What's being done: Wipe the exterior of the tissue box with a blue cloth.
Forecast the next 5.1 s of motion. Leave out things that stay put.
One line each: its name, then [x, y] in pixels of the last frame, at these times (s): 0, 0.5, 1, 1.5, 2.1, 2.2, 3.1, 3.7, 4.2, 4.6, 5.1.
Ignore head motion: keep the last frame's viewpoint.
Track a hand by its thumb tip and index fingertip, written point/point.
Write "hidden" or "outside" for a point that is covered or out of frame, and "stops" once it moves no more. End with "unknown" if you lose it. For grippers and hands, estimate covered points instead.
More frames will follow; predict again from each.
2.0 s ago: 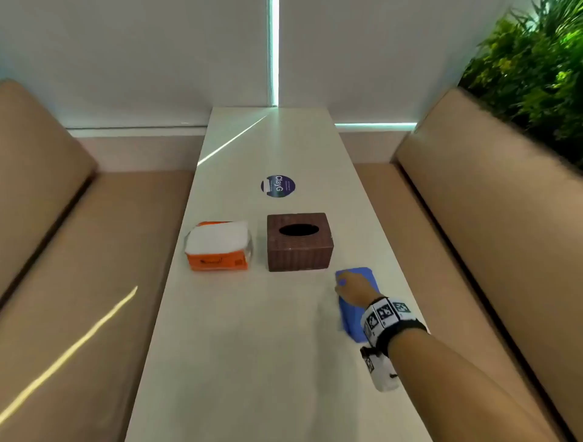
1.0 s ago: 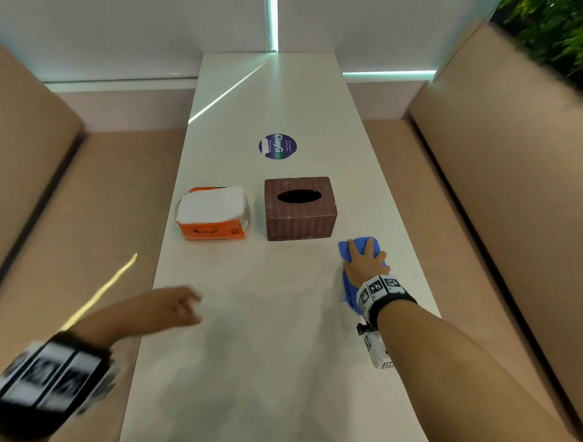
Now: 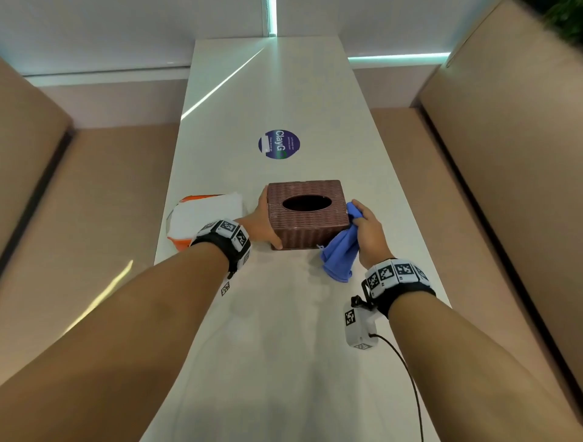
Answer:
blue cloth: [342, 249] [345, 246] [302, 212] [320, 192] [320, 188] [309, 190] [342, 207] [332, 192] [329, 202] [348, 198] [344, 194]
brown woven tissue box: [307, 214] [309, 216] [315, 221] [310, 222] [313, 221] [313, 222] [317, 222] [314, 222] [312, 222] [309, 217] [311, 209]
left hand: [293, 249]/[268, 187] [298, 247]/[269, 193] [304, 246]/[277, 189] [301, 249]/[282, 191] [305, 243]/[298, 193] [303, 243]/[298, 196] [299, 242]/[295, 196] [308, 247]/[298, 195] [301, 236]/[296, 198] [303, 210]/[289, 194] [308, 246]/[286, 181]
right hand: [351, 213]/[345, 203] [351, 212]/[339, 216] [289, 199]/[292, 176] [305, 196]/[306, 177] [313, 195]/[305, 182] [307, 199]/[296, 188] [347, 206]/[340, 196] [329, 195]/[331, 181] [320, 195]/[316, 199] [345, 193]/[348, 176] [345, 184]/[345, 168]

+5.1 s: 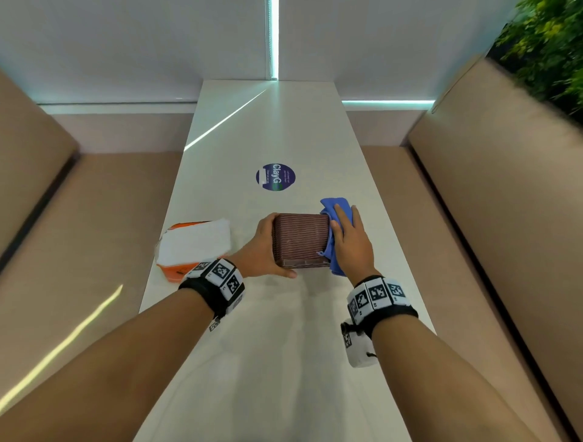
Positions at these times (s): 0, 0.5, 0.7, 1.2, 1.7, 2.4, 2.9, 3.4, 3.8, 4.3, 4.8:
blue cloth: [334, 228] [303, 236] [328, 237] [299, 240] [296, 241] [301, 227] [336, 247] [349, 255] [361, 253] [346, 242] [305, 228]
brown woven tissue box: [303, 241] [316, 245] [305, 243] [317, 243] [319, 243] [320, 244] [306, 243] [314, 229] [319, 230] [316, 240] [316, 252]
dark brown tissue box base panel: hidden hidden [293, 268] hidden hidden hidden [300, 264] [316, 246] [321, 252] [309, 270] [304, 282]
left hand: [299, 277]/[280, 214] [300, 258]/[289, 219] [293, 270]/[282, 217] [297, 265]/[295, 222] [304, 256]/[300, 218] [303, 261]/[298, 233] [296, 269]/[284, 221] [287, 251]/[282, 217] [296, 254]/[286, 207] [316, 267]/[295, 209] [309, 275]/[298, 224]
right hand: [336, 218]/[336, 203] [293, 227]/[301, 212] [327, 224]/[332, 203] [299, 246]/[291, 225] [290, 247]/[283, 230] [292, 229]/[292, 205] [338, 222]/[340, 209] [355, 226]/[344, 230] [363, 219]/[354, 215] [350, 216]/[348, 197] [298, 232]/[291, 208]

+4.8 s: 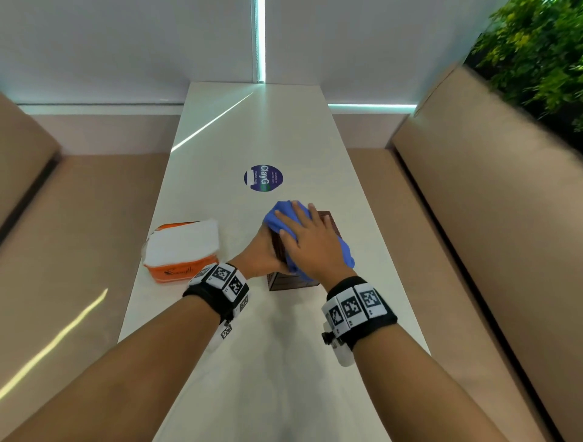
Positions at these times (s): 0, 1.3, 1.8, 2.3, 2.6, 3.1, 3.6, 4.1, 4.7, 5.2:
blue cloth: [291, 226] [335, 277] [339, 268] [332, 243] [293, 235] [327, 235] [301, 236] [341, 264] [341, 257] [321, 238]
brown woven tissue box: [302, 250] [311, 226] [298, 229] [296, 247] [312, 245] [298, 253] [308, 253] [305, 251] [307, 247] [300, 241]
dark brown tissue box base panel: [291, 280] [313, 248] [293, 256] [296, 270] [296, 272] [295, 275] [298, 275] [302, 274] [302, 270] [293, 271]
left hand: [296, 273]/[285, 223] [296, 251]/[287, 204] [291, 246]/[271, 192] [284, 284]/[269, 222] [287, 277]/[271, 230] [283, 283]/[272, 230] [287, 284]/[277, 230] [296, 287]/[278, 226] [290, 277]/[279, 213] [297, 275]/[284, 223]
right hand: [285, 230]/[278, 208] [356, 225]/[337, 240] [342, 229]/[337, 223] [332, 226]/[331, 208] [274, 236]/[273, 214] [323, 232]/[328, 212] [292, 245]/[290, 219] [342, 233]/[335, 235] [346, 225]/[344, 221] [326, 226]/[332, 204]

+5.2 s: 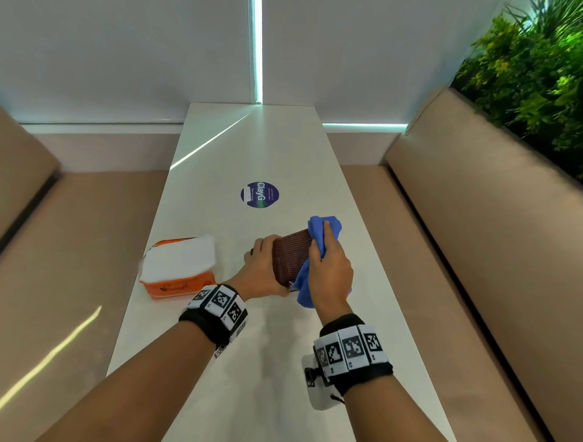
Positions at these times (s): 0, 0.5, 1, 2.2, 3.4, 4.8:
blue cloth: [315, 253] [283, 245] [306, 247] [331, 277] [325, 286] [285, 250]
brown woven tissue box: [295, 257] [296, 258] [283, 254] [290, 256] [292, 269] [286, 269]
dark brown tissue box base panel: [288, 286] [279, 287] [269, 288] [290, 282] [292, 269] [285, 265]
left hand: [292, 291]/[280, 239] [291, 250]/[285, 237] [289, 279]/[272, 226] [274, 288]/[258, 223] [268, 300]/[265, 229] [272, 295]/[268, 239]
right hand: [319, 242]/[326, 220] [281, 238]/[288, 216] [305, 232]/[309, 214] [320, 241]/[321, 229] [331, 233]/[315, 254] [275, 252]/[272, 236]

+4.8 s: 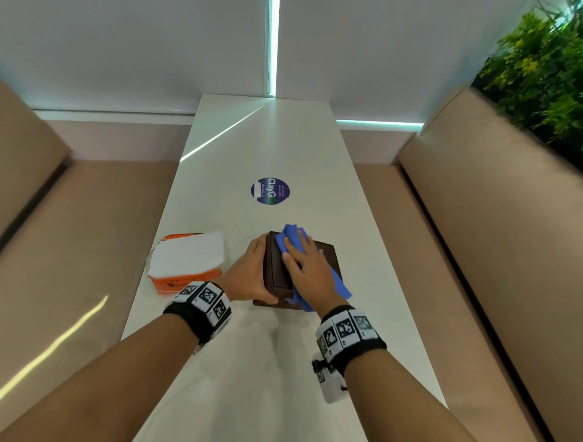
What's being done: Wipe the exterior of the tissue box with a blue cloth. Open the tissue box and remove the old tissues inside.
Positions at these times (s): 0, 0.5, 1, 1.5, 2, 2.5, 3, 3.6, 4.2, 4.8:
blue cloth: [296, 251] [303, 248] [286, 237] [310, 240] [297, 234] [337, 272] [348, 274] [345, 282] [342, 292] [342, 292]
brown woven tissue box: [296, 271] [296, 269] [296, 262] [282, 259] [279, 258] [289, 255] [288, 251] [282, 254] [285, 249] [279, 261]
dark brown tissue box base panel: [296, 266] [294, 265] [297, 258] [280, 256] [276, 254] [290, 250] [289, 246] [279, 244] [286, 240] [270, 226]
left hand: [281, 297]/[279, 238] [280, 296]/[276, 238] [287, 291]/[272, 234] [282, 287]/[269, 236] [275, 287]/[263, 235] [269, 285]/[263, 230] [267, 281]/[262, 226] [267, 281]/[260, 226] [269, 284]/[252, 226] [263, 283]/[258, 237]
right hand: [286, 253]/[283, 236] [291, 249]/[294, 230] [271, 241]/[271, 223] [292, 242]/[304, 228] [288, 235]/[291, 217] [333, 251]/[334, 263] [330, 282]/[343, 263] [282, 264]/[276, 204] [264, 277]/[247, 227] [254, 251]/[243, 211]

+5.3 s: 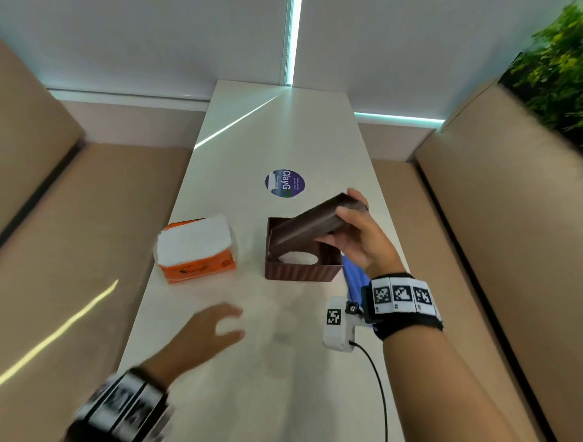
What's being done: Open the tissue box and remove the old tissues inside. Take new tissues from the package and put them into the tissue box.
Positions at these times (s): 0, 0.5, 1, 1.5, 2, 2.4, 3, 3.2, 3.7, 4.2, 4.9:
stack of white tissues: [194, 241] [194, 241] [194, 241] [194, 241] [194, 241] [195, 240] [196, 240] [196, 240] [183, 238] [206, 185] [246, 251]

